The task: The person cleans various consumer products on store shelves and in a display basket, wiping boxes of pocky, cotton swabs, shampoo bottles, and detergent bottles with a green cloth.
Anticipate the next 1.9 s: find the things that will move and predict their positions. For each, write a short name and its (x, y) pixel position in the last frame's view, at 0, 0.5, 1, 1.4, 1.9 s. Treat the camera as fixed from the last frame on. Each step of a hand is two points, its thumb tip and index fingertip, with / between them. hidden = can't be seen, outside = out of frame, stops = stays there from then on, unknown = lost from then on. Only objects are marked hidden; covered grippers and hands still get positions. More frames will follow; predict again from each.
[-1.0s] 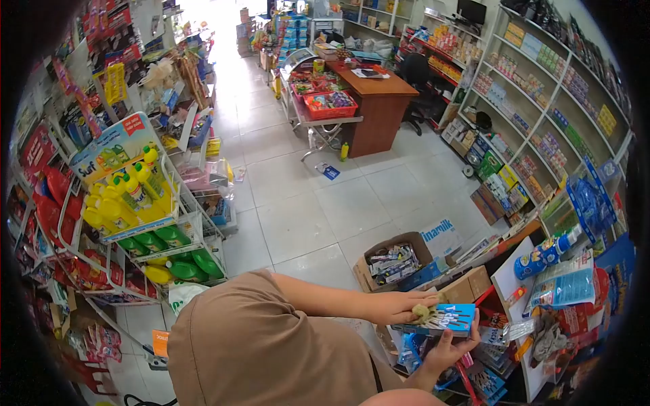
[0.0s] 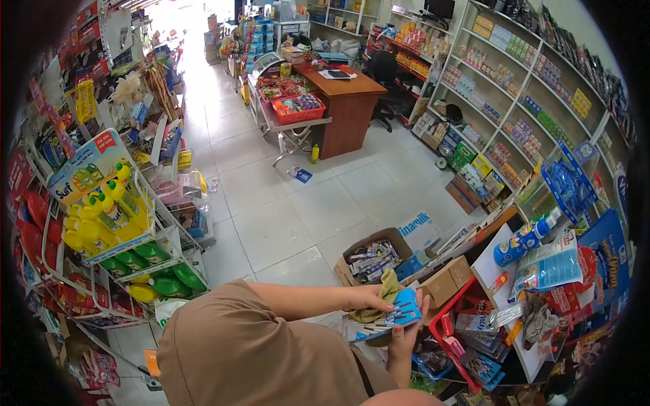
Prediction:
blue Pocky box: (391, 315) (387, 312) (390, 293) (391, 303) (393, 314)
green cloth: (382, 295) (380, 292) (360, 333) (394, 320) (416, 321)
left hand: (394, 309)/(407, 295) (385, 317)/(383, 282) (386, 295)/(388, 271) (386, 306)/(388, 293) (387, 315)/(398, 297)
right hand: (400, 326)/(421, 299) (401, 317)/(408, 306) (368, 321)/(375, 320) (393, 323)/(399, 311) (418, 320)/(431, 309)

